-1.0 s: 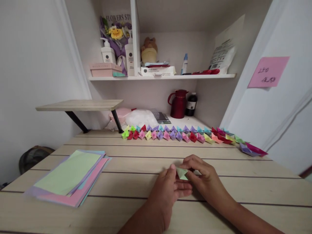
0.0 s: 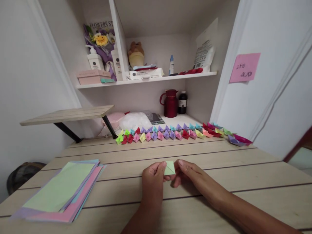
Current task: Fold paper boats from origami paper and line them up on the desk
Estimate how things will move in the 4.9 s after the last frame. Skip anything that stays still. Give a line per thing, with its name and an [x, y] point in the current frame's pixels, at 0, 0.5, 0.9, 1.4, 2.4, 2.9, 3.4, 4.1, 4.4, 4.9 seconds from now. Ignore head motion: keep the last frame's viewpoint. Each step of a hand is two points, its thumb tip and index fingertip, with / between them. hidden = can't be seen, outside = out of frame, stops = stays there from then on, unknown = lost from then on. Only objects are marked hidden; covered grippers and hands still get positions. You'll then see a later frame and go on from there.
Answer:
light green origami paper boat: [169, 168] [172, 170] [172, 171] [171, 170] [171, 165] [173, 170] [174, 172] [175, 173] stops
left hand: [166, 162]/[171, 168] [169, 163]/[169, 173] [172, 163]/[177, 173] [168, 161]/[171, 169] [171, 166]/[170, 167] [170, 169]/[173, 169] [168, 170]/[172, 168] [170, 173]/[174, 176] stops
right hand: [179, 160]/[176, 177] [173, 173]/[175, 182] [173, 175]/[178, 187] [172, 173]/[179, 186] [173, 169]/[175, 174] [178, 168]/[176, 169] [178, 170]/[177, 172] [180, 172]/[177, 172] [180, 171]/[177, 171] [181, 173]/[179, 173]

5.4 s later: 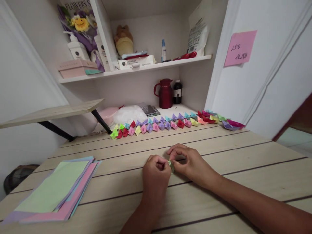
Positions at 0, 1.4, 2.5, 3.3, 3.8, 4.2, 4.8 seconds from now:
left hand: [165, 164]/[168, 167] [164, 164]/[167, 166] [160, 163]/[162, 164] [162, 164]/[164, 164] [163, 164]/[166, 157] [165, 169]/[170, 164] [163, 167]/[167, 165]
right hand: [174, 163]/[172, 163] [173, 161]/[170, 162] [174, 164]/[167, 156] [178, 162]/[167, 160] [175, 159]/[170, 159] [175, 163]/[170, 163] [180, 166]/[168, 162]

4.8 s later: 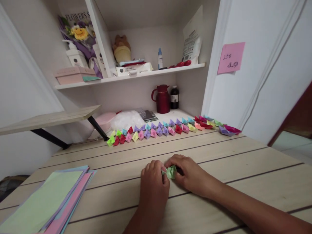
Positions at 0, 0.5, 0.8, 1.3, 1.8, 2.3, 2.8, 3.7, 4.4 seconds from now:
light green origami paper boat: [171, 172] [169, 173] [171, 174] [171, 173] [173, 174] [173, 174] [171, 173] [170, 163] [171, 165]
left hand: [161, 177]/[166, 175] [161, 177]/[166, 173] [163, 177]/[168, 173] [164, 177]/[170, 173] [165, 176]/[171, 173] [168, 178]/[171, 175] [166, 176]/[169, 179] [164, 169]/[164, 173] [164, 166]/[154, 154]
right hand: [179, 175]/[166, 171] [176, 172]/[168, 171] [177, 173]/[167, 169] [179, 172]/[168, 169] [178, 170]/[172, 172] [178, 171]/[173, 170] [175, 171]/[172, 172] [171, 165]/[176, 161] [172, 163]/[170, 149]

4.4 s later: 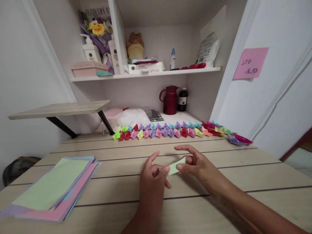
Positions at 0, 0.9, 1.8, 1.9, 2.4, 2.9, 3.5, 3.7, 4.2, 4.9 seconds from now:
light green origami paper boat: [176, 166] [174, 172] [176, 167] [176, 167] [175, 171] [171, 168] [167, 167] [166, 167] [172, 166] [168, 172]
left hand: [169, 166]/[159, 154] [173, 172]/[176, 178] [176, 166]/[182, 185] [178, 167]/[183, 186] [175, 169]/[175, 175] unknown
right hand: [177, 165]/[176, 150] [175, 167]/[173, 156] [177, 165]/[177, 184] [174, 167]/[175, 183] [171, 175]/[168, 181] [168, 174]/[169, 184] [169, 177]/[172, 187] [168, 183]/[175, 191] [176, 173]/[172, 154] [178, 175]/[170, 171]

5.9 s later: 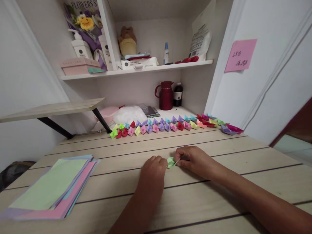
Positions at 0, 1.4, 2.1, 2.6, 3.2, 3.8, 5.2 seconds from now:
light green origami paper boat: [171, 162] [175, 167] [174, 162] [175, 161] [175, 172] [170, 168] [170, 160]
left hand: [162, 166]/[167, 172] [167, 167]/[170, 172] [166, 173]/[170, 162] [168, 172]/[170, 163] [165, 167]/[168, 169] [160, 166]/[161, 172] [164, 169]/[167, 166]
right hand: [179, 163]/[177, 163] [177, 162]/[175, 165] [182, 156]/[178, 152] [181, 156]/[176, 152] [178, 161]/[172, 156] [179, 170]/[171, 159] [180, 164]/[174, 161]

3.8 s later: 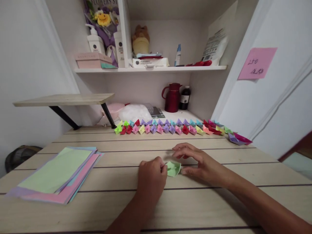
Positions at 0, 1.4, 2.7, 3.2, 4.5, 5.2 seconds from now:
light green origami paper boat: [173, 169] [173, 161] [177, 165] [177, 166] [181, 167] [179, 168]
left hand: [163, 166]/[163, 172] [166, 169]/[169, 167] [167, 173]/[175, 176] [165, 172]/[174, 174] [171, 171]/[172, 175] [169, 170]/[172, 171]
right hand: [182, 172]/[175, 160] [183, 166]/[177, 163] [187, 164]/[174, 161] [187, 167]/[175, 166] [190, 169]/[185, 166] [190, 171]/[187, 168]

